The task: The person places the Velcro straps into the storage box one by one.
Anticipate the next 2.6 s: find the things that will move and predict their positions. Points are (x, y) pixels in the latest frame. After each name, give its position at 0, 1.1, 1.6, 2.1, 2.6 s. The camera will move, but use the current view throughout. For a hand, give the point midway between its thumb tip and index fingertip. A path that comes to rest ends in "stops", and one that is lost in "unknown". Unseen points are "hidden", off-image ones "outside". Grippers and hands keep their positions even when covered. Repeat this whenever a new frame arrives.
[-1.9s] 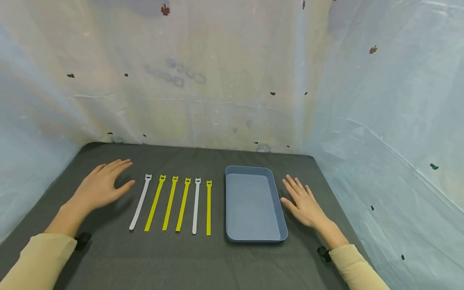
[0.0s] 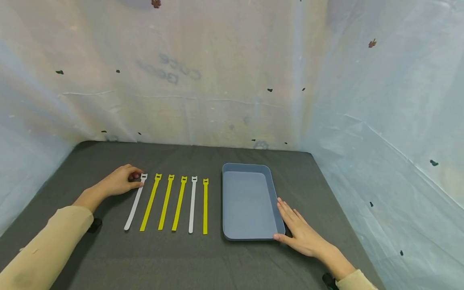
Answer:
white Velcro strap: (136, 201) (136, 201) (135, 201) (127, 195) (134, 186)
left hand: (139, 180) (138, 181) (134, 177) (128, 170) (131, 160)

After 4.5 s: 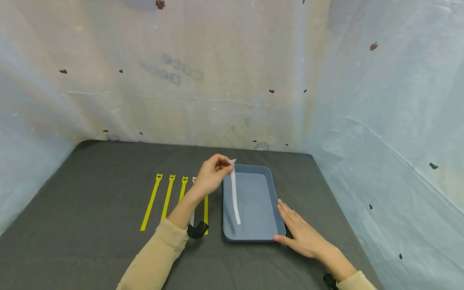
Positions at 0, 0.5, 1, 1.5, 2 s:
white Velcro strap: (234, 193) (245, 196) (250, 199) (255, 201) (265, 205)
left hand: (229, 167) (242, 171) (248, 176) (252, 178) (261, 182)

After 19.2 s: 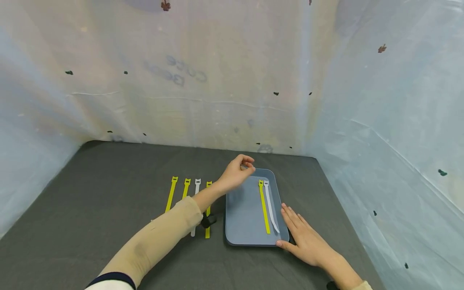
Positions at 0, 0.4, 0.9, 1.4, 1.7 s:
left hand: (251, 165) (231, 155) (197, 155) (178, 167) (172, 174)

